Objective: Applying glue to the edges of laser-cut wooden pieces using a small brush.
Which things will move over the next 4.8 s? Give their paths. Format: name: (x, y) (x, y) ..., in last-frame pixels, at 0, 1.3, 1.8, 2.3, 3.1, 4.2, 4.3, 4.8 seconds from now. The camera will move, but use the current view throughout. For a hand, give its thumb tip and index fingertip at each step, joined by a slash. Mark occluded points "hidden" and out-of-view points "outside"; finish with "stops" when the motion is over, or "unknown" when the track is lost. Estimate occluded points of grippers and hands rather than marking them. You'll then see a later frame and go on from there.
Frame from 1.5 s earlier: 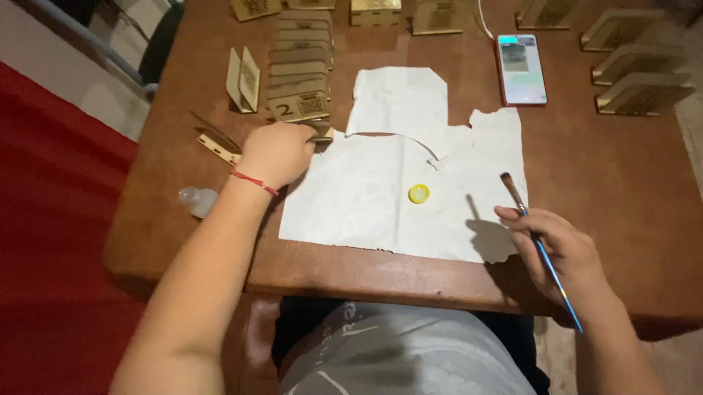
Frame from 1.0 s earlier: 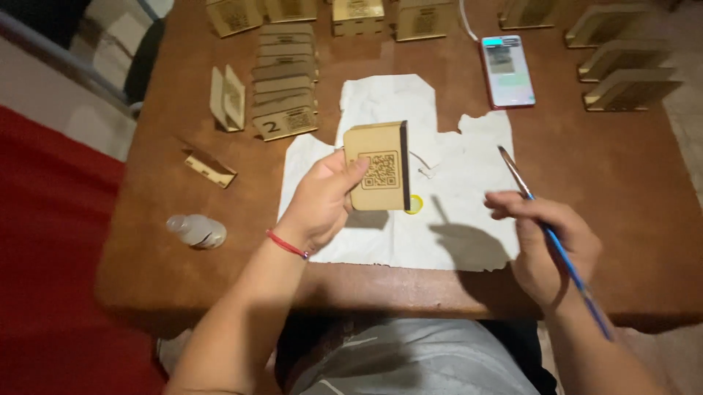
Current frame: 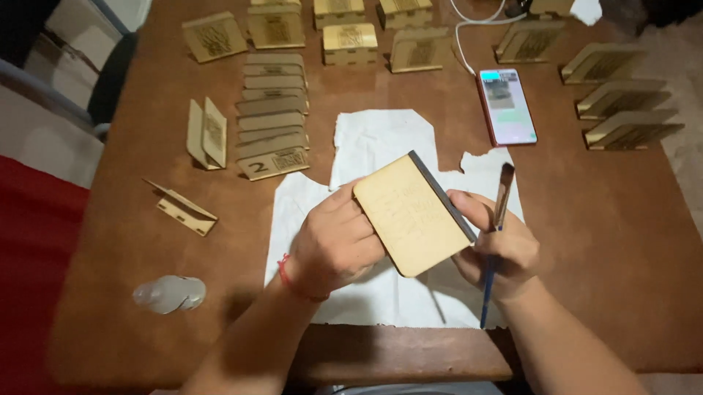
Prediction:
blue-handled paintbrush: (493, 246) (524, 244) (495, 244) (487, 226) (473, 211) (492, 210) (495, 207) (453, 176)
wooden stand with engraved QR code: (414, 214) (383, 187) (405, 184) (412, 196) (397, 189) (397, 205) (402, 208) (400, 202)
left hand: (387, 226)/(372, 245) (372, 188)/(385, 173) (386, 235)/(416, 175) (414, 262)/(432, 192) (391, 244)/(410, 182) (386, 217)/(401, 189) (389, 221)/(408, 191) (386, 202)/(400, 185)
right hand: (446, 244)/(474, 248) (458, 254)/(475, 245) (431, 254)/(446, 246) (428, 241)/(447, 238) (457, 202)/(467, 211) (489, 196)/(488, 212) (493, 193)/(489, 206) (488, 161)/(490, 185)

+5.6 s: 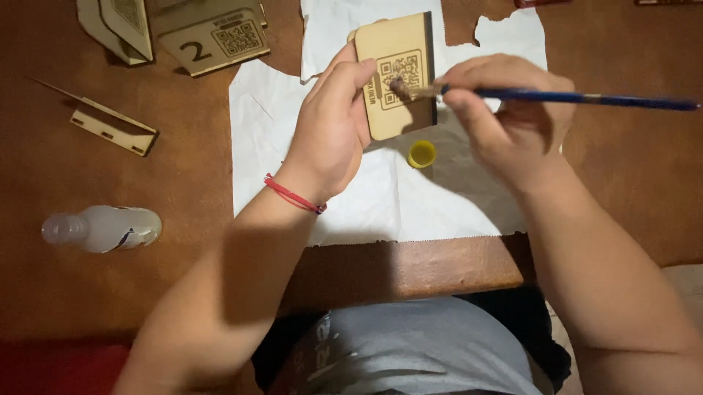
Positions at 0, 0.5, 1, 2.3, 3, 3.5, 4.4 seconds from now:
blue-handled paintbrush: (538, 95) (532, 105) (524, 105) (559, 121) (534, 205) (532, 202) (545, 106)
wooden stand with engraved QR code: (395, 77) (395, 79) (397, 81) (387, 56) (384, 75) stops
left hand: (371, 64)/(398, 34) (367, 63)/(396, 33) (359, 57)/(393, 26) (398, 142)/(411, 36) (405, 142)/(426, 56) (408, 145)/(428, 64) (407, 152)/(427, 61)
right hand: (447, 90)/(447, 92) (437, 92)/(443, 89) (424, 110)/(435, 108) (480, 131)/(485, 131) (465, 181)/(480, 185) (464, 180)/(479, 177) (482, 114)/(478, 132)

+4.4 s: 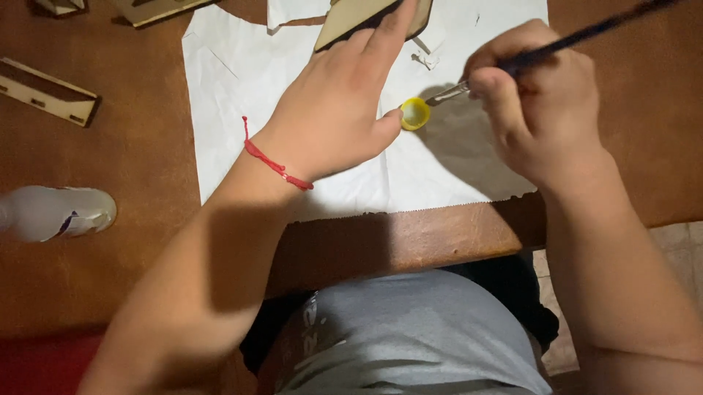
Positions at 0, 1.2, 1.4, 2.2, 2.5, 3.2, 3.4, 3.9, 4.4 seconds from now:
blue-handled paintbrush: (551, 48) (488, 50) (489, 47) (514, 35) (518, 30) (527, 30) (527, 25) outside outside
wooden stand with engraved QR code: (368, 16) (371, 18) (372, 15) (354, 1) (355, 11) (382, 34) (389, 42) (384, 23) (362, 7)
left hand: (394, 112)/outside (394, 112)/outside (397, 113)/outside (342, 37)/outside (330, 33)/(297, 15) (361, 53)/(379, 14) (365, 62)/(393, 13) (353, 35)/outside (330, 18)/outside
right hand: (480, 61)/(473, 85) (456, 45)/(466, 70) (466, 36)/(467, 63) (502, 14)/(477, 68) (517, 1)/(500, 35) (524, 5)/(504, 41) outside/(496, 45) outside outside

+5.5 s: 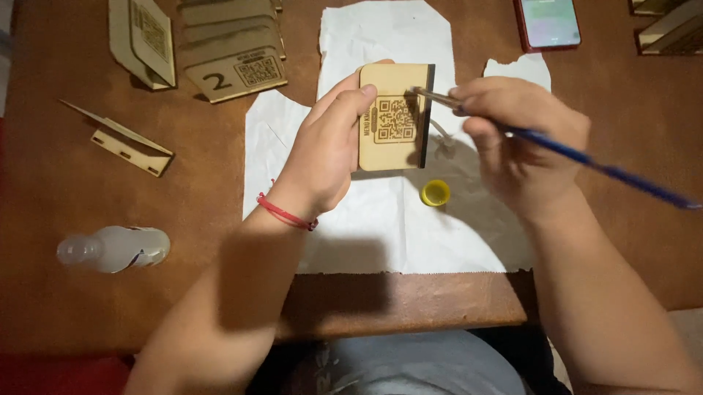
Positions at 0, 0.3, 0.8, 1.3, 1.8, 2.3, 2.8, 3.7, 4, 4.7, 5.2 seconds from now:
blue-handled paintbrush: (547, 143) (546, 148) (487, 170) (543, 142) (534, 149) (527, 152) (523, 160) (606, 115) (624, 106) (638, 164) (623, 173)
wooden stand with engraved QR code: (394, 116) (386, 118) (383, 112) (395, 127) (396, 124) (392, 124) (393, 123) (419, 89) (419, 85) (429, 91) (422, 94)
left hand: (369, 91)/(397, 69) (356, 90)/(385, 67) (352, 84)/(383, 59) (369, 88)/(406, 75) (374, 94)/(403, 68) (361, 79)/(402, 70) (360, 84)/(385, 95) (386, 123)/(421, 74) (383, 125)/(418, 72) (416, 160)/(435, 88) (393, 167)/(436, 94)
right hand: (463, 124)/(459, 117) (447, 150)/(442, 143) (419, 161)/(421, 160) (468, 117)/(465, 110) (471, 113)/(469, 114) (457, 128)/(457, 114) (441, 139)/(436, 129) (576, 94)/(552, 92) (603, 86)/(580, 78) (700, 178)/(579, 155) (643, 194)/(526, 180)

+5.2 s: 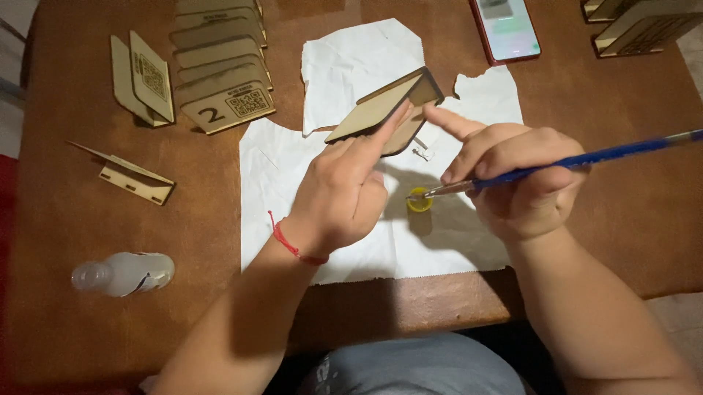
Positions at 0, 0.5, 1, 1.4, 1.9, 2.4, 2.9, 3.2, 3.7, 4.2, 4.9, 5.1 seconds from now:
blue-handled paintbrush: (556, 166) (547, 166) (457, 180) (500, 158) (505, 164) (533, 154) (555, 128) (542, 142) (518, 149) (506, 126) (497, 126) (493, 147)
wooden stand with engraved QR code: (389, 112) (384, 117) (383, 114) (387, 114) (388, 114) (393, 117) (398, 123) (394, 129) (376, 120) (387, 131) (381, 130) (379, 130)
left hand: (371, 179)/(400, 111) (358, 164)/(390, 92) (364, 168)/(387, 91) (361, 172)/(389, 86) (364, 179)/(397, 96) (365, 182)/(401, 94) (354, 177)/(392, 95) (350, 169)/(396, 99) (333, 150)/(381, 87) (344, 162)/(396, 107) (341, 152)/(389, 105) (340, 151)/(384, 105)
right hand: (567, 182)/(483, 180) (523, 169)/(496, 131) (411, 156)/(406, 131) (441, 131)/(428, 121) (424, 141)/(415, 130) (465, 127)/(444, 124) (510, 104)/(491, 103) (481, 124)/(459, 115) (440, 157)/(436, 159) (455, 115)/(441, 116) (468, 119)/(450, 114) (417, 153)/(420, 155)

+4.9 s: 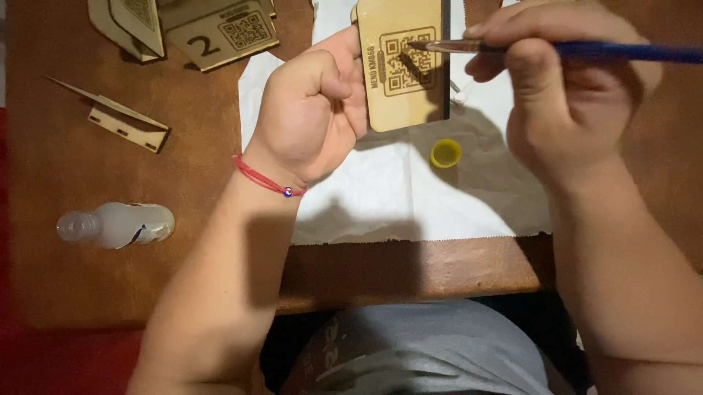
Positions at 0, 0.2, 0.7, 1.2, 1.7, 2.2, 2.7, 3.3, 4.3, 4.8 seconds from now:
blue-handled paintbrush: (566, 49) (554, 82) (548, 89) (549, 81) (538, 99) (546, 98) (531, 173) (591, 74) (580, 69) (547, 77)
wooden stand with engraved QR code: (403, 63) (401, 63) (401, 64) (414, 75) (404, 68) (418, 78) (410, 74) (416, 84) (409, 105) (399, 104)
left hand: (352, 91)/(416, 28) (352, 90)/(410, 30) (350, 90)/(409, 30) (364, 101)/(428, 43) (351, 99)/(410, 32) (365, 106)/(430, 56) (356, 93)/(415, 46) (352, 63)/(427, 45) (354, 83)/(421, 83) (359, 85)/(417, 83)
right hand: (527, 38)/(498, 37) (449, 90)/(451, 95) (448, 101)/(449, 105) (472, 67)/(453, 63) (428, 118)/(427, 127) (441, 98)/(439, 84) (418, 167)/(418, 154) (502, 80)/(487, 84) (509, 58)/(496, 57) (481, 81)/(479, 83)

